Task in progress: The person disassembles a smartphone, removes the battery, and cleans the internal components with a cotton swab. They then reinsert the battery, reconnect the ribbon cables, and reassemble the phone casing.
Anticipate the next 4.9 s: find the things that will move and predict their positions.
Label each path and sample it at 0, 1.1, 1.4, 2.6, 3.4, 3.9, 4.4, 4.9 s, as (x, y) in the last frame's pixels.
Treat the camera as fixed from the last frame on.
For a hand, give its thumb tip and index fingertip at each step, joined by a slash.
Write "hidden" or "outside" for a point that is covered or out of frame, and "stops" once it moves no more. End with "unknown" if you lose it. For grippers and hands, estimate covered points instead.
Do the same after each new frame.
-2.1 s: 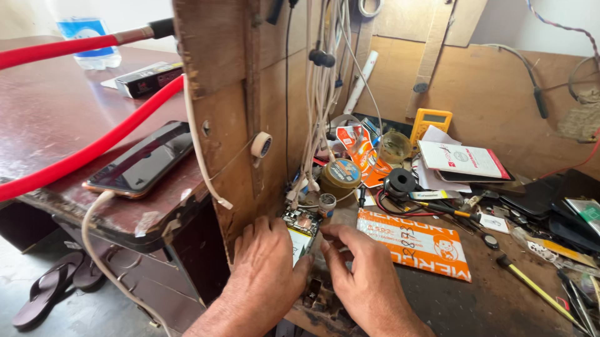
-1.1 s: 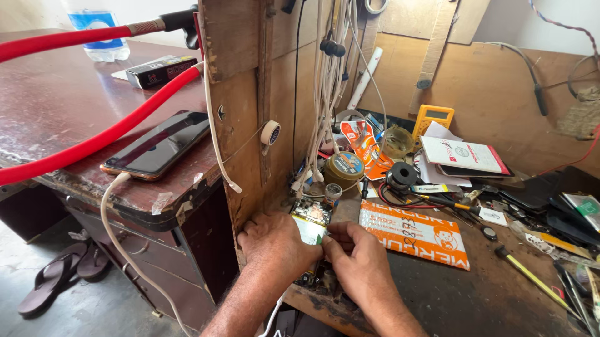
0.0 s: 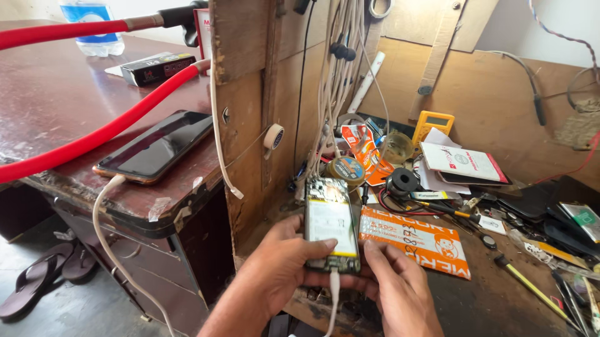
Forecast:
opened smartphone with exposed circuit board: (331, 226) (359, 213) (367, 209) (370, 178) (375, 192) (388, 197) (399, 205) (425, 232)
white phone battery with yellow edges: (331, 228) (360, 219) (368, 214) (372, 181) (376, 196) (388, 201) (400, 209) (426, 238)
white charging cable: (335, 298) (371, 312) (378, 309) (342, 279) hidden hidden hidden hidden
left hand: (332, 239)/(336, 223) (374, 256)/(363, 222) (381, 250)/(370, 216) (386, 214)/(374, 184) (386, 230)/(383, 196) (400, 235)/(394, 199) (415, 244)/(407, 201) (438, 224)/(436, 220)
right hand: (372, 241)/(354, 244) (371, 274)/(359, 290) (378, 267)/(366, 286) (348, 285)/(344, 265) (318, 287)/(327, 282) (309, 299)/(317, 276) (433, 258)/(432, 251) (449, 247)/(439, 244)

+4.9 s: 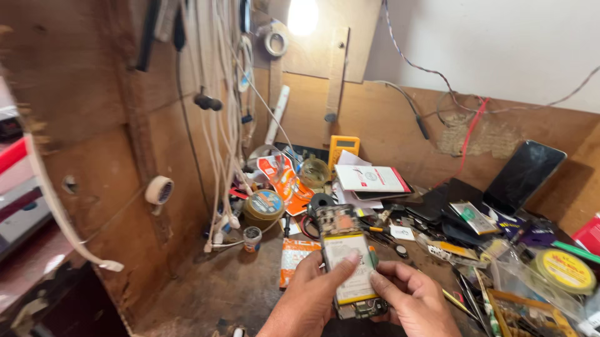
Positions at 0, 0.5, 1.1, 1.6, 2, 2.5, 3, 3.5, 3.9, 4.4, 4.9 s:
opened smartphone with exposed circuit board: (349, 262) (339, 270) (338, 273) (337, 271) (337, 271) (336, 271) (339, 272) (340, 272) (341, 270) (337, 271) (350, 266)
white phone battery with yellow edges: (350, 268) (342, 276) (342, 279) (341, 278) (341, 278) (340, 278) (342, 279) (343, 279) (343, 277) (341, 278) (352, 272)
small round metal disc: (400, 250) (400, 250) (400, 250) (400, 250) (400, 250) (400, 250) (400, 250) (422, 249) (439, 249) hidden hidden
left hand: (352, 256)/(355, 249) (335, 263)/(338, 255) (332, 265)/(333, 262) (331, 266)/(332, 264) (331, 266)/(331, 262) (330, 267)/(332, 263) (333, 267)/(335, 261) (334, 267)/(337, 258) (335, 265)/(337, 259) (333, 265)/(334, 259) (345, 258)/(348, 250)
right hand: (373, 272)/(366, 269) (432, 290)/(437, 275) (412, 262)/(434, 232) (405, 246)/(431, 211) (424, 240)/(430, 239) (405, 237)/(416, 234) (416, 244)/(421, 240) (411, 246)/(416, 241) (439, 243)/(450, 250) (422, 249)/(431, 249) (443, 247)/(454, 247)

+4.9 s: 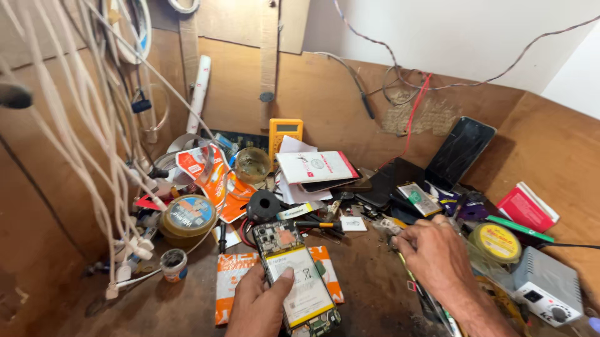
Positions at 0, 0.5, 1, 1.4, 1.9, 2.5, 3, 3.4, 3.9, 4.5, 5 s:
opened smartphone with exposed circuit board: (296, 279) (303, 271) (303, 273) (300, 275) (301, 276) (301, 272) (303, 270) (304, 272) (310, 282) stops
white phone battery with yellow edges: (299, 286) (306, 275) (305, 277) (303, 279) (303, 280) (305, 279) (309, 275) (310, 277) (315, 291) stops
small round metal disc: hidden hidden hidden (394, 226) (372, 235) stops
left hand: (290, 271)/(293, 258) (297, 263)/(299, 252) (297, 265)/(299, 255) (294, 266)/(296, 259) (294, 267)/(297, 258) (263, 248)/(294, 242) (290, 265)/(298, 251) (297, 271)/(293, 249) (305, 280)/(296, 239) (309, 283)/(303, 246) (309, 282)/(300, 246)
right hand: (393, 241)/(403, 238) (390, 247)/(395, 242) (373, 241)/(379, 236) (398, 225)/(406, 226) (383, 234)/(390, 232) (330, 279)/(330, 255) (336, 288)/(336, 268) (341, 284)/(340, 267) (334, 252)/(326, 249) (329, 250)/(327, 252) (335, 250)/(329, 246)

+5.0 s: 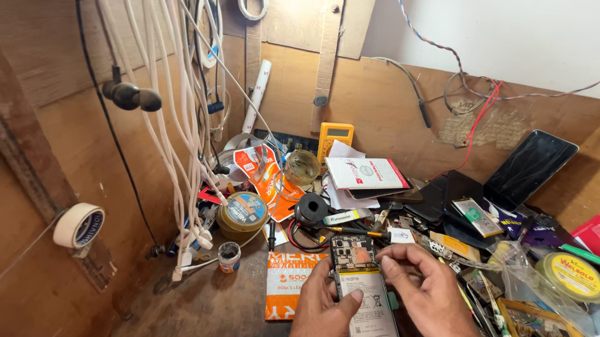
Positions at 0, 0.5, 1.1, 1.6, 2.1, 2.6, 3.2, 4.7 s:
right hand: (388, 264)/(380, 258) (367, 266)/(359, 255) (366, 262)/(360, 258) (363, 263)/(358, 258) (364, 266)/(360, 257) (367, 269)/(360, 257) (367, 267)/(363, 260) (364, 259)/(361, 259)

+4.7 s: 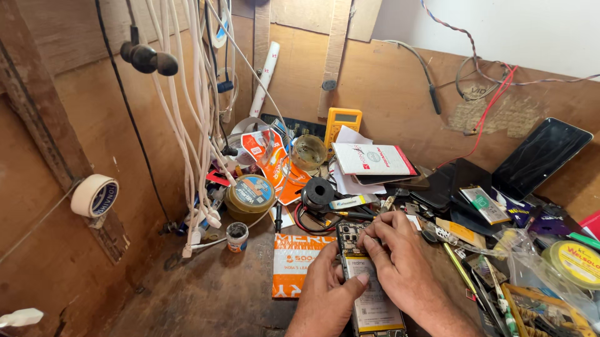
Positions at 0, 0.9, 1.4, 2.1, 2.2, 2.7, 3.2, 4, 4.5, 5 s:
opened smartphone with exposed circuit board: (368, 282) (365, 272) (356, 259) (347, 254) (347, 256) (345, 255) (348, 259) (354, 257) stops
white phone battery with yellow edges: (372, 292) (370, 281) (367, 272) (354, 260) (353, 262) (360, 252) (379, 254) (425, 249) stops
left hand: (364, 279)/(358, 245) (340, 246)/(349, 238) (304, 220)/(357, 216) (299, 212)/(353, 219) (300, 215)/(347, 216) (301, 213)/(345, 211) (300, 218)/(345, 213) (300, 214)/(353, 209) (311, 210)/(339, 212) (316, 211)/(350, 210)
right hand: (369, 240)/(366, 241) (397, 256)/(392, 248) (381, 259)/(392, 262) (372, 246)/(381, 248) (372, 245)/(380, 248) (381, 238)/(390, 242) (396, 244)/(403, 229) (437, 238)/(447, 226) (357, 238)/(353, 222) (348, 238)/(349, 223)

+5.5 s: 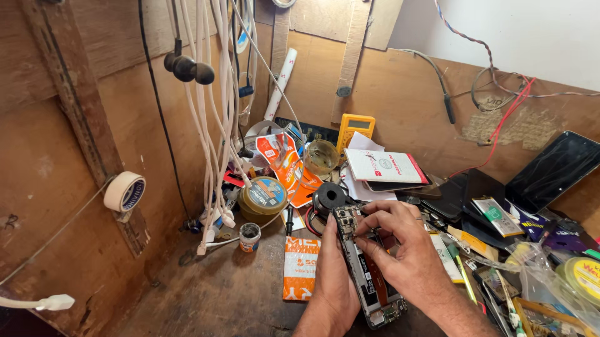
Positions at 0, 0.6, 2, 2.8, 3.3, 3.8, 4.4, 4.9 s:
left hand: (329, 218)/(365, 218) (331, 217)/(365, 214) (319, 219)/(372, 224) (323, 218)/(371, 227) (324, 219)/(367, 224) (322, 219)/(369, 225) (319, 219)/(371, 224) (319, 221)/(378, 223)
right hand: (358, 245)/(363, 231) (361, 246)/(366, 235) (397, 288)/(396, 274) (377, 283)/(376, 274) (379, 284)/(376, 273) (383, 286)/(380, 280) (388, 300)/(386, 293) (377, 314)/(384, 303)

